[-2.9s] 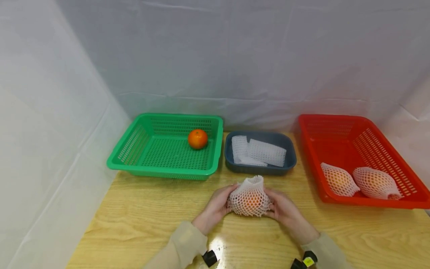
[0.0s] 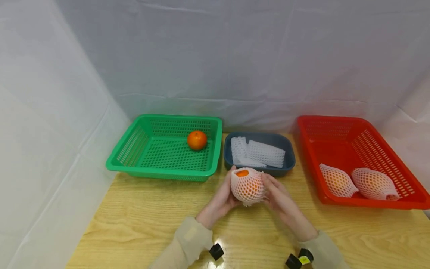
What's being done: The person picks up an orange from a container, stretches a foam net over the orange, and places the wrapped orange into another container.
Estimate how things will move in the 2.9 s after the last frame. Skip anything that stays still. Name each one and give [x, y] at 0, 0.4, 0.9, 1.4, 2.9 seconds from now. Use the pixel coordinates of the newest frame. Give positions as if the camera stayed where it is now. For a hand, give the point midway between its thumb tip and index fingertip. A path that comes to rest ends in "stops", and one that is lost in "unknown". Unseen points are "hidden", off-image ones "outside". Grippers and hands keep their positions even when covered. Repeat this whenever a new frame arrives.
orange: [247, 185] [246, 185] [244, 184] [254, 180] [256, 180]
white foam net: [247, 187] [247, 186] [244, 185] [253, 181] [256, 180]

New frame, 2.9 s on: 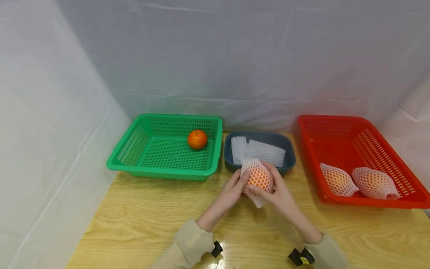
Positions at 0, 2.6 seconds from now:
left hand: [243, 169] [196, 123]

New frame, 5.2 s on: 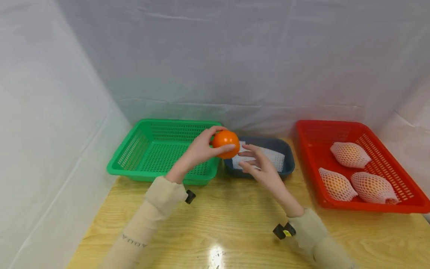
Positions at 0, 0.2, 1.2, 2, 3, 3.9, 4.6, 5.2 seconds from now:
orange: hidden [235, 151] [254, 168] [253, 193] [251, 203] stops

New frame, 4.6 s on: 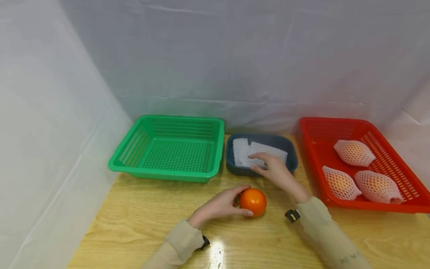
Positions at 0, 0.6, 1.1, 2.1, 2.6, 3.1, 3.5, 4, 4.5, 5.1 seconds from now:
white foam net: [253, 163] [254, 160] [263, 150] [247, 167] [245, 168] [247, 181] [245, 178] [249, 177] [253, 189] [253, 198]
left hand: [245, 196] [245, 196] [244, 192] [236, 163] [234, 163] [242, 170] [239, 170] [238, 171] [239, 177] [239, 184]
right hand: [243, 162] [247, 155] [263, 145] [251, 170] [253, 166] [245, 173] [244, 174] [251, 170] [259, 180] [259, 188]

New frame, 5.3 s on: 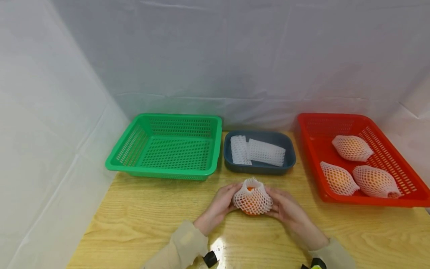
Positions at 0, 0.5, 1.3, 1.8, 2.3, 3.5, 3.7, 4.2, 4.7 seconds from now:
orange: [252, 200] [252, 200] [250, 192] [251, 188] [251, 186] [246, 185] [246, 185] [244, 179] [248, 185]
white foam net: [253, 197] [253, 199] [250, 192] [251, 190] [251, 187] [247, 186] [246, 187] [245, 181] [250, 186]
left hand: [237, 183] [236, 183] [234, 175] [236, 170] [236, 170] [234, 169] [234, 168] [230, 164] [238, 170]
right hand: [257, 186] [257, 190] [255, 184] [254, 181] [255, 177] [255, 179] [254, 179] [252, 179] [255, 177]

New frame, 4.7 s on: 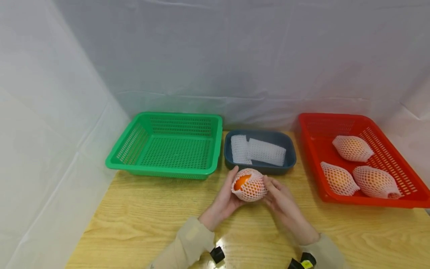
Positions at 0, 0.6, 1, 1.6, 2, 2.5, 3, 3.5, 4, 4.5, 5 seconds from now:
orange: [249, 185] [244, 183] [241, 181] [253, 179] [256, 179] [257, 179] [259, 179] [265, 176] [313, 145] [343, 118] [329, 142]
white foam net: [250, 185] [247, 184] [243, 183] [253, 181] [256, 180] [258, 180] [260, 179] [265, 176] [312, 145] [341, 118] [327, 141]
left hand: [238, 170] [233, 168] [232, 166] [237, 165] [240, 165] [240, 166] [242, 172] [245, 173] [251, 180] [250, 183] [246, 183]
right hand: [256, 176] [251, 180] [251, 177] [247, 176] [248, 176] [249, 176] [250, 174] [256, 171] [300, 139] [328, 115] [317, 136]

